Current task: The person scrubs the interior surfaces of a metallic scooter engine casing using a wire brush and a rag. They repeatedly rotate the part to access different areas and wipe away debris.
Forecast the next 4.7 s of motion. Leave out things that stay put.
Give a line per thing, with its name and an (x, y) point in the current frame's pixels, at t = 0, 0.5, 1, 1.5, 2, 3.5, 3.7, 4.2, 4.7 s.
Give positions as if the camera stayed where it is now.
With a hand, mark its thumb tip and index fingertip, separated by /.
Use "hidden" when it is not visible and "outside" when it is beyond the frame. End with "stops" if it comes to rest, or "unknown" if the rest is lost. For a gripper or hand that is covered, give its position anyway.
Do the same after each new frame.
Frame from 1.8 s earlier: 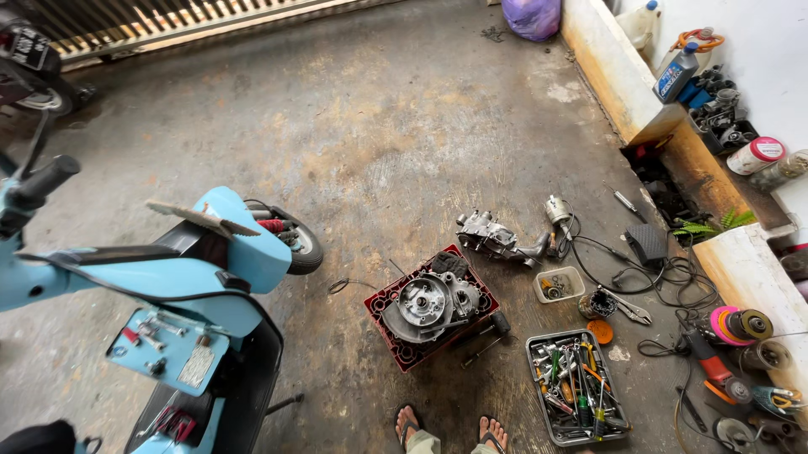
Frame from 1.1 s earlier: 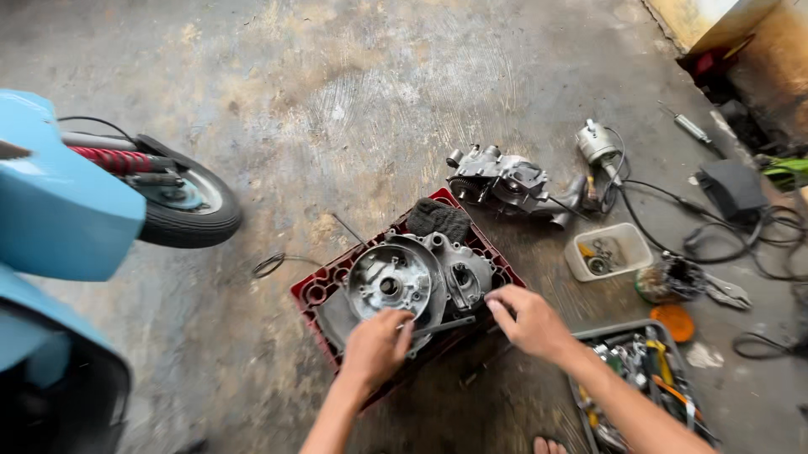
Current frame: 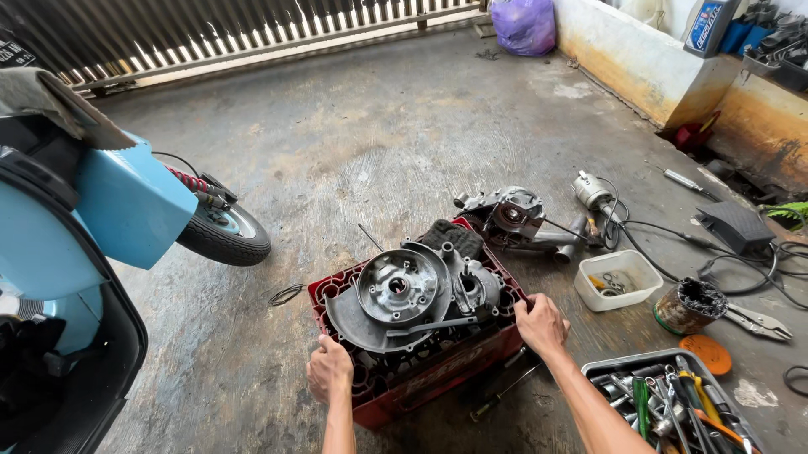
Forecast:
metal engine casing half with round housing: (408, 295) (408, 295) (408, 295) (409, 327) (408, 318) (409, 317) (411, 319) (414, 323) (412, 344)
red plastic crate: (418, 325) (426, 353) (421, 363) (428, 364) stops
small wire brush: (431, 327) (431, 327) (431, 327) (413, 370) hidden hidden hidden hidden hidden
left hand: (317, 339)/(330, 357) (307, 350)/(322, 367) (322, 368)/(324, 374) (460, 425)/(448, 429) (417, 390)/(397, 368) (417, 389)/(407, 371) (408, 379)/(406, 367) (413, 380)/(408, 369) (423, 403)/(408, 398)
right hand: (522, 305)/(528, 304) (530, 345)/(537, 350) (481, 347)/(482, 340) (436, 371)/(436, 360) (433, 374)/(440, 363) (433, 373)/(439, 366) (434, 367)/(438, 358) (431, 367)/(437, 359) (447, 391)/(445, 386)

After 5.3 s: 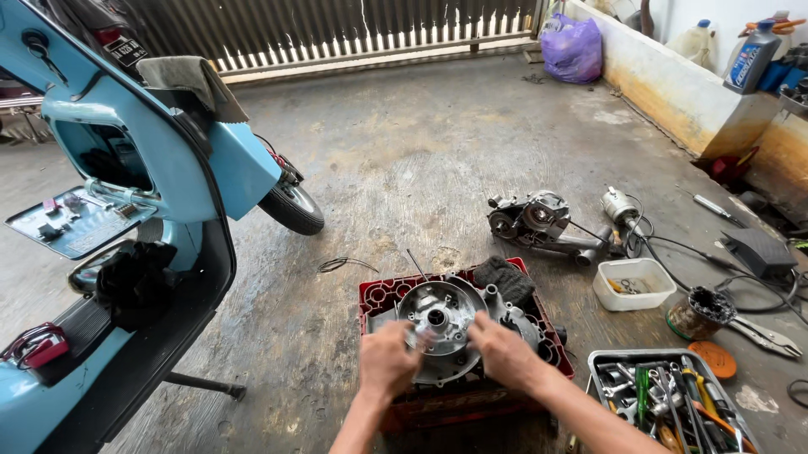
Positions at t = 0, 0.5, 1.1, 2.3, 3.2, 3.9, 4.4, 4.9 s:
metal engine casing half with round housing: (448, 328) (446, 328) (438, 284) (454, 344) stops
small wire brush: (465, 335) (480, 275) (507, 272) (473, 318) (440, 317) (443, 331) (442, 335) (444, 315)
left hand: (423, 336)/(410, 339) (388, 359)/(381, 364) (361, 277)/(351, 270) (397, 292)/(396, 299) stops
right hand: (483, 337)/(474, 340) (484, 293)/(493, 289) (494, 281)/(506, 279) (490, 332)/(491, 313) (450, 323)/(457, 332) (463, 315)/(452, 311) (465, 322)/(462, 321) (460, 318)/(456, 317)

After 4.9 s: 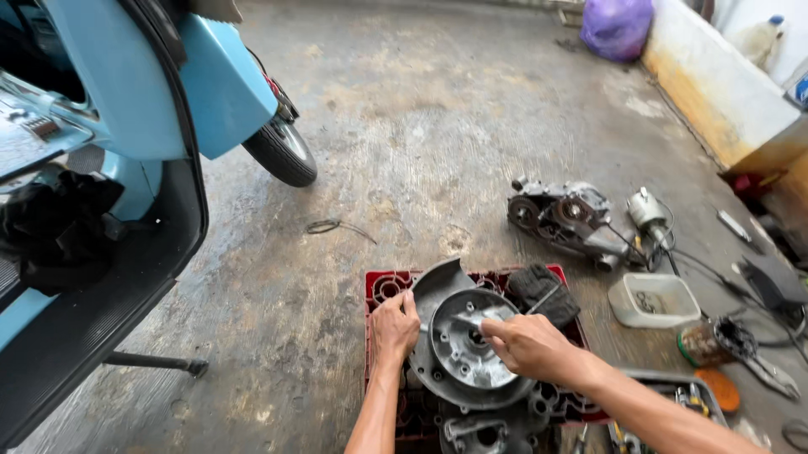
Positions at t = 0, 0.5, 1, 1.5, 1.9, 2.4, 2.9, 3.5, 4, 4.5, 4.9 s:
small wire brush: (473, 324) (482, 300) (464, 309) (475, 299) (478, 298) (475, 300) (478, 294) (478, 292) (475, 300) (485, 296) (497, 290)
right hand: (495, 332)/(487, 327) (497, 322)/(484, 312) (489, 308)/(470, 300) (479, 290)/(476, 286) (482, 291)/(483, 292) (481, 288)/(479, 285) (470, 300)/(475, 291) (472, 292)/(472, 289) (475, 288)/(472, 288) (485, 284)/(485, 286) (502, 287)/(500, 288)

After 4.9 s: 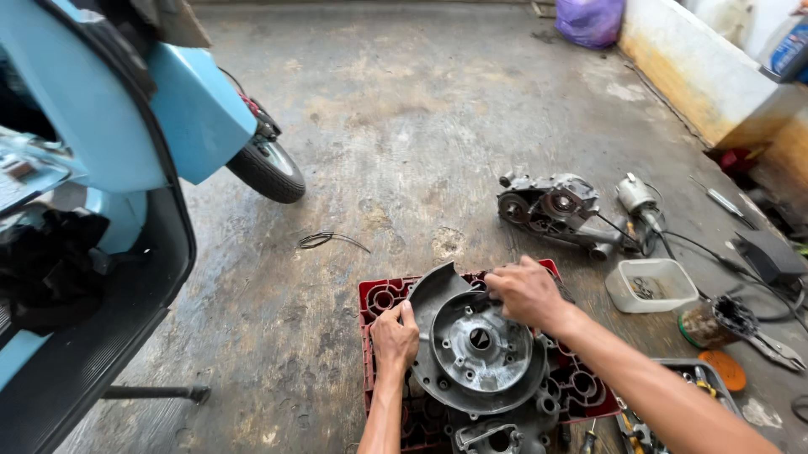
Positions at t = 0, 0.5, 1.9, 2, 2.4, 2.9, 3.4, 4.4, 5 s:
small wire brush: (490, 294) (476, 301) (460, 321) (460, 313) (472, 311) (456, 318) (456, 310) (474, 325) (492, 321)
right hand: (494, 291)/(492, 292) (489, 283)/(478, 289) (479, 315)/(476, 315) (480, 318)/(477, 316) (490, 323)/(484, 321) (478, 316)/(473, 318) (478, 320)/(471, 318) (487, 322)/(485, 323) (512, 329)/(513, 328)

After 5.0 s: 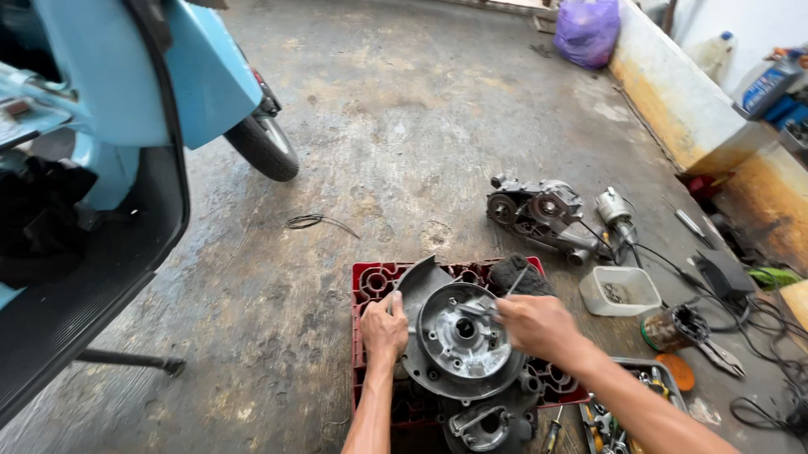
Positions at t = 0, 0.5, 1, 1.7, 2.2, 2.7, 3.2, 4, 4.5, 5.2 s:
small wire brush: (485, 313) (491, 317) (489, 318) (463, 321) (458, 330) (454, 308) (448, 331) (453, 331) (451, 335) (475, 343)
right hand: (504, 321)/(504, 321) (501, 325)/(511, 334) (507, 331)/(510, 332) (477, 334)/(469, 325) (474, 348)/(457, 335) (473, 318)/(469, 323) (485, 335)/(470, 336) (491, 332)/(470, 333) (491, 338)/(472, 336) (508, 337)/(485, 342)

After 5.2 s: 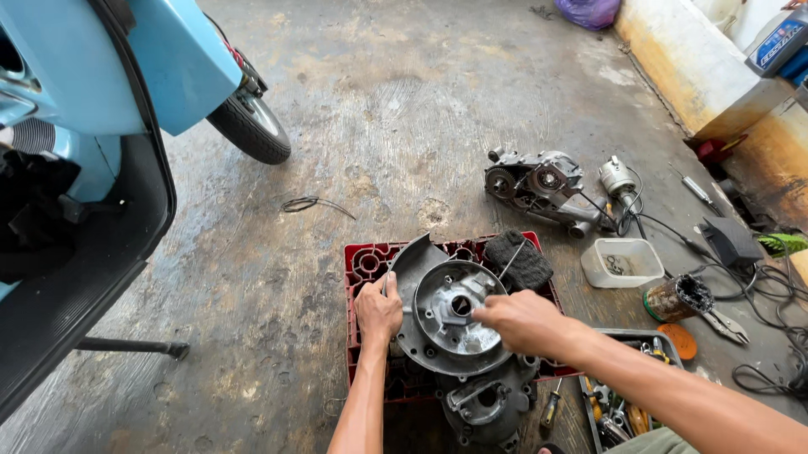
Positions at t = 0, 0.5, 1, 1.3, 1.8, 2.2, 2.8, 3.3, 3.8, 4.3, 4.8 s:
small wire brush: (466, 319) (477, 328) (478, 323) (465, 330) (464, 327) (463, 324) (486, 322) (495, 325) (496, 325) (497, 323) (501, 304)
right hand: (498, 312)/(476, 317) (509, 320)/(498, 328) (514, 315)/(497, 321) (494, 314)/(479, 319) (488, 307)/(476, 313) (501, 307)/(493, 317) (500, 318)/(504, 321) (511, 322)/(517, 329) (513, 323)/(517, 330) (513, 317)/(520, 317) (501, 305)/(512, 301)

